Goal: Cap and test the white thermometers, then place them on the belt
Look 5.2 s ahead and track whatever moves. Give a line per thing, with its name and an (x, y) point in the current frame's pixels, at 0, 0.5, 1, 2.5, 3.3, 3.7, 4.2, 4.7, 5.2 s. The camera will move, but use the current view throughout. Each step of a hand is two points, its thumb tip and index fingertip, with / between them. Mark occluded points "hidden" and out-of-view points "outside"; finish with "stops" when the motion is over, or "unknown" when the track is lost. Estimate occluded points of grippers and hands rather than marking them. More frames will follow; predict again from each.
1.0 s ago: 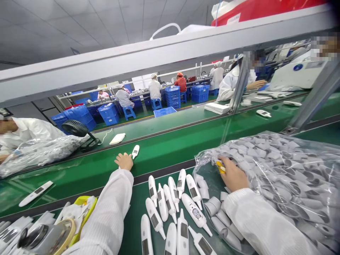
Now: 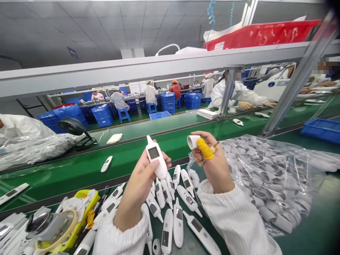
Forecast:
white thermometer: (156, 158) (178, 172) (176, 171) (166, 163) (163, 165) (169, 169) (170, 162) stops
white probe cap: (193, 142) (190, 150) (183, 156) hidden hidden hidden hidden hidden hidden
small screwdriver: (215, 146) (211, 155) (199, 163) (181, 159) (178, 163) (180, 171) (182, 180) (183, 184) (184, 164)
left hand: (159, 153)/(157, 142) (185, 175)/(175, 151) (187, 175)/(173, 148) (165, 155)/(171, 158) (164, 156)/(170, 154) (172, 174)/(180, 153) (172, 170)/(169, 145) stops
right hand: (196, 137)/(193, 134) (190, 149)/(190, 144) (181, 154)/(179, 148) (183, 161)/(183, 167) (171, 162)/(171, 163) (176, 161)/(170, 167) (170, 167)/(167, 166) (172, 170)/(168, 167) (166, 165)/(173, 158)

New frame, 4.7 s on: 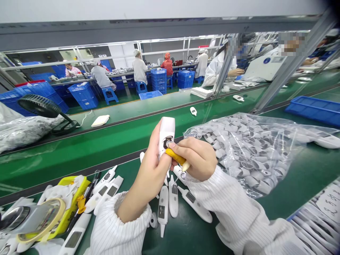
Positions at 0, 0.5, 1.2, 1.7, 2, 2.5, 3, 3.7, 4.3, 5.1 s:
white thermometer: (166, 142) (166, 141) (161, 140) (164, 137) (160, 140) (137, 145) (118, 149) stops
white thermometer: (193, 111) (193, 111) (193, 111) (193, 111) (193, 111) (193, 111) (197, 97) (159, 127) (170, 148) (172, 146)
white probe cap: hidden hidden hidden hidden hidden (209, 144) (204, 151) (199, 136) (179, 129) (180, 127)
small screwdriver: (184, 166) (184, 144) hidden hidden hidden hidden hidden hidden hidden (199, 137)
left hand: (169, 152)/(164, 120) (170, 152)/(166, 119) (164, 150)/(159, 118) (168, 146)/(162, 120) (162, 143)/(160, 127) (150, 133)/(146, 130) (169, 120)/(165, 119) (160, 123)/(160, 125) (180, 152)/(163, 125) (178, 148)/(168, 151)
right hand: (170, 150)/(166, 148) (163, 146)/(172, 137) (213, 141)/(207, 134) (211, 152)/(204, 145) (212, 150)/(204, 144) (216, 153)/(203, 144) (218, 158)/(202, 147) (201, 139)/(197, 130) (179, 128)/(177, 118) (177, 130)/(173, 117)

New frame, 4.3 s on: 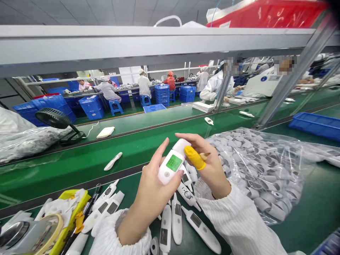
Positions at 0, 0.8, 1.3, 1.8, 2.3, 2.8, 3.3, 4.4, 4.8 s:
white thermometer: (173, 164) (176, 154) (172, 153) (163, 153) (161, 158) (164, 165) (166, 160) (152, 154) (158, 154)
small screwdriver: hidden (201, 156) (184, 155) (174, 155) (177, 159) (184, 171) (196, 182) hidden hidden
left hand: (183, 170)/(167, 141) (181, 164)/(171, 167) (177, 160)/(170, 164) (159, 149)/(167, 148) (162, 149)/(168, 154) (167, 162)/(175, 158) (168, 168)/(170, 145) (158, 159)/(154, 139) (161, 159)/(157, 137)
right hand: (183, 146)/(181, 136) (181, 148)/(177, 135) (181, 146)/(180, 134) (179, 157)/(178, 164) (170, 158)/(175, 160) (177, 157)/(165, 161) (177, 163)/(172, 163) (199, 152)/(192, 148) (202, 156)/(204, 155)

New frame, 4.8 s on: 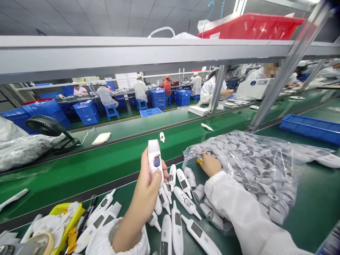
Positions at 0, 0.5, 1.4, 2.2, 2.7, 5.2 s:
white thermometer: (156, 161) (145, 154) (120, 162) stops
white thermometer: (162, 137) (162, 137) (160, 137) (166, 165) (174, 174) hidden
white probe cap: hidden (210, 169) hidden (196, 146) (180, 155) hidden
left hand: (159, 167)/(154, 145) (149, 155)/(146, 152) (156, 138)/(152, 138) (169, 161)/(167, 150) (184, 176)/(167, 146) unknown
right hand: (199, 160)/(201, 159) (215, 175)/(209, 165) unknown

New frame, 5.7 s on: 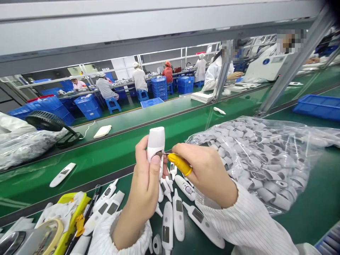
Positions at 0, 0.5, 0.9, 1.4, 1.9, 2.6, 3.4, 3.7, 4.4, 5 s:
white thermometer: (156, 151) (164, 165) (164, 167) (163, 162) (162, 156) (151, 156) (145, 145) (131, 150) (122, 153) (100, 161)
white thermometer: (106, 147) (106, 147) (106, 147) (106, 147) (106, 147) (106, 147) (106, 147) (106, 147) (114, 132) (157, 158)
white probe cap: hidden hidden hidden hidden hidden hidden hidden hidden (199, 136) (184, 135)
small screwdriver: (170, 153) (178, 169) (177, 171) (198, 178) (179, 158) hidden hidden hidden hidden (207, 133)
left hand: (154, 151)/(152, 138) (167, 166)/(172, 144) (167, 171)/(172, 143) (166, 170)/(166, 137) (167, 168)/(158, 135) (156, 163)/(151, 131) (148, 148)/(144, 144) (127, 146)/(122, 145) (116, 128)/(121, 127) (171, 159)/(163, 138)
right hand: (170, 155)/(174, 160) (172, 158)/(162, 161) (172, 159)/(161, 163) (177, 163)/(171, 165) (156, 166)/(171, 153) (207, 147)/(207, 144) (213, 149)/(209, 145) (208, 149)/(206, 147) (195, 137)/(197, 133) (185, 129)/(184, 125)

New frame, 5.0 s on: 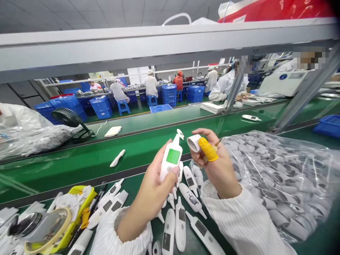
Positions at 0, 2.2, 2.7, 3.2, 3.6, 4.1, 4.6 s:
white thermometer: (181, 133) hidden hidden (153, 144) (157, 156) (162, 159) (176, 168)
white probe cap: hidden hidden hidden hidden (230, 152) (198, 147) (194, 139)

